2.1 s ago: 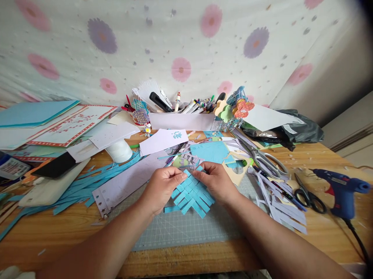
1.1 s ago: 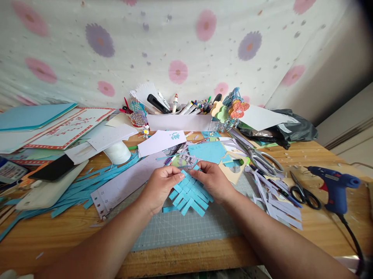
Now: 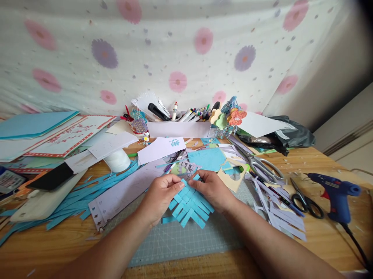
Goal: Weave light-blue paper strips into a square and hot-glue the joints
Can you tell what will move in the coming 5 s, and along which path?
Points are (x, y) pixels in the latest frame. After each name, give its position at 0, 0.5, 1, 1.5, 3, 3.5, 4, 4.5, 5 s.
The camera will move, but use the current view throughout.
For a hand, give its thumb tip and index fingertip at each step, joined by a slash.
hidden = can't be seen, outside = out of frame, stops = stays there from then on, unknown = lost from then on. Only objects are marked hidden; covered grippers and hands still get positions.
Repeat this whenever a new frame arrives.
woven light-blue paper lattice: (191, 201) (189, 193) (190, 175) (187, 178) (166, 173) (173, 178) (174, 181) (176, 184) (178, 184)
light-blue paper strip: (171, 219) (171, 219) (171, 219) (171, 219) (166, 233) outside (198, 227) (191, 163) (192, 160)
left hand: (187, 182)/(182, 188) (183, 177)/(180, 179) (182, 177)/(178, 174) (175, 171)/(174, 180) (161, 168)/(159, 170) (167, 172)/(165, 174) (170, 175)/(169, 177) (172, 174)/(174, 171) (174, 175)/(175, 171)
right hand: (188, 182)/(190, 183) (192, 184)/(193, 173) (197, 171)/(201, 164) (195, 172)/(201, 164) (188, 224)/(189, 228) outside (210, 185)/(211, 191) (204, 167)/(202, 169) (202, 170)/(200, 171)

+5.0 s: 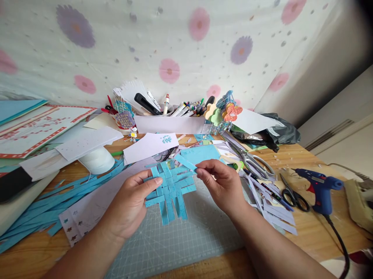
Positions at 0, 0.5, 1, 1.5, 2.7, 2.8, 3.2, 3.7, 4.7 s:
woven light-blue paper lattice: (170, 188) (168, 184) (167, 181) (167, 180) (173, 189) (173, 189) (173, 189) (171, 189) (172, 186)
light-blue paper strip: (191, 166) (187, 167) (185, 166) (182, 166) (185, 197) (187, 195) (186, 195) (182, 193) hidden
left hand: (166, 178)/(167, 173) (162, 178)/(162, 175) (161, 176)/(160, 173) (161, 172)/(162, 165) (169, 180)/(170, 176) (170, 180)/(170, 177) (170, 181)/(169, 181) (167, 181)/(167, 183) (168, 178)/(170, 170)
right hand: (197, 170)/(195, 172) (196, 171)/(194, 175) (197, 174)/(190, 170) (193, 175)/(188, 170) (193, 187)/(182, 171) (193, 188)/(181, 171) (191, 195)/(180, 170) (187, 195)/(178, 169) (188, 184)/(187, 157)

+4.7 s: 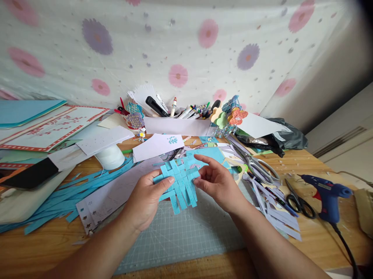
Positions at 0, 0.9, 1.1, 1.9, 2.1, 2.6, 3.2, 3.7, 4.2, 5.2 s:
woven light-blue paper lattice: (179, 183) (177, 182) (177, 195) (184, 207) (184, 208) (182, 210) (184, 208) (186, 207) stops
left hand: (176, 175)/(177, 169) (170, 173)/(171, 168) (172, 177)/(171, 165) (173, 193)/(176, 191) (175, 207)/(179, 195) (173, 220)/(176, 200) (172, 220)/(176, 199) (177, 220)/(181, 204) (177, 219)/(181, 206) (177, 218)/(174, 217)
right hand: (194, 182)/(194, 157) (189, 182)/(195, 187) (187, 191)/(193, 195) (191, 188)/(188, 186) (191, 191)/(185, 189) (184, 201)/(179, 196) (193, 189)/(186, 185) (194, 209)/(190, 198) (198, 214)/(193, 205) (200, 226)/(202, 219)

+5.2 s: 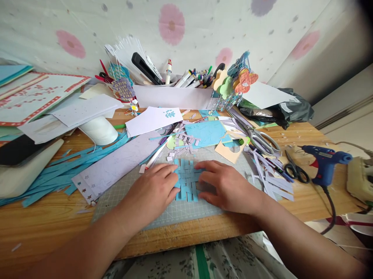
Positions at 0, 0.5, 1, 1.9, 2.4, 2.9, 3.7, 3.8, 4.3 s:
right hand: (200, 193)/(202, 187) (202, 189)/(203, 190) (200, 185)/(198, 186) (200, 185)/(200, 187) (200, 183)/(200, 187) (200, 183)/(198, 185) (183, 188)/(181, 167) (182, 189)/(181, 167) (182, 190)/(178, 167)

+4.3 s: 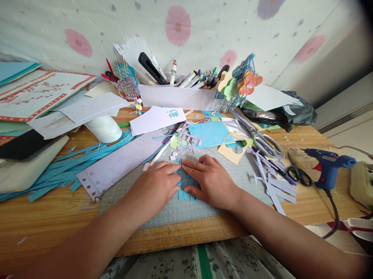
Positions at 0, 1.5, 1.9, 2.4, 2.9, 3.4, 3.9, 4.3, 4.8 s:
left hand: (177, 184)/(179, 185) (184, 191)/(185, 178) stops
right hand: (185, 189)/(181, 167) (201, 200)/(189, 181) (219, 213)/(194, 192) (205, 190)/(198, 180) (199, 192)/(191, 170) (192, 198)/(188, 166) (193, 199)/(189, 164) (192, 199)/(188, 163) (194, 160)/(194, 161)

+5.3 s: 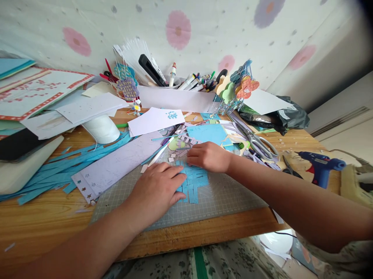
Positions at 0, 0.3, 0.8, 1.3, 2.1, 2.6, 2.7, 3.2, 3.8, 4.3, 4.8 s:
right hand: (189, 162)/(192, 162) (189, 162)/(192, 163) (190, 167)/(191, 165) (197, 204)/(195, 196) (189, 201)/(195, 205) (190, 198)/(195, 205) (190, 199)/(195, 206) (192, 160)/(185, 161) (188, 163)/(186, 165) (187, 163)/(185, 164) (198, 205)/(197, 206)

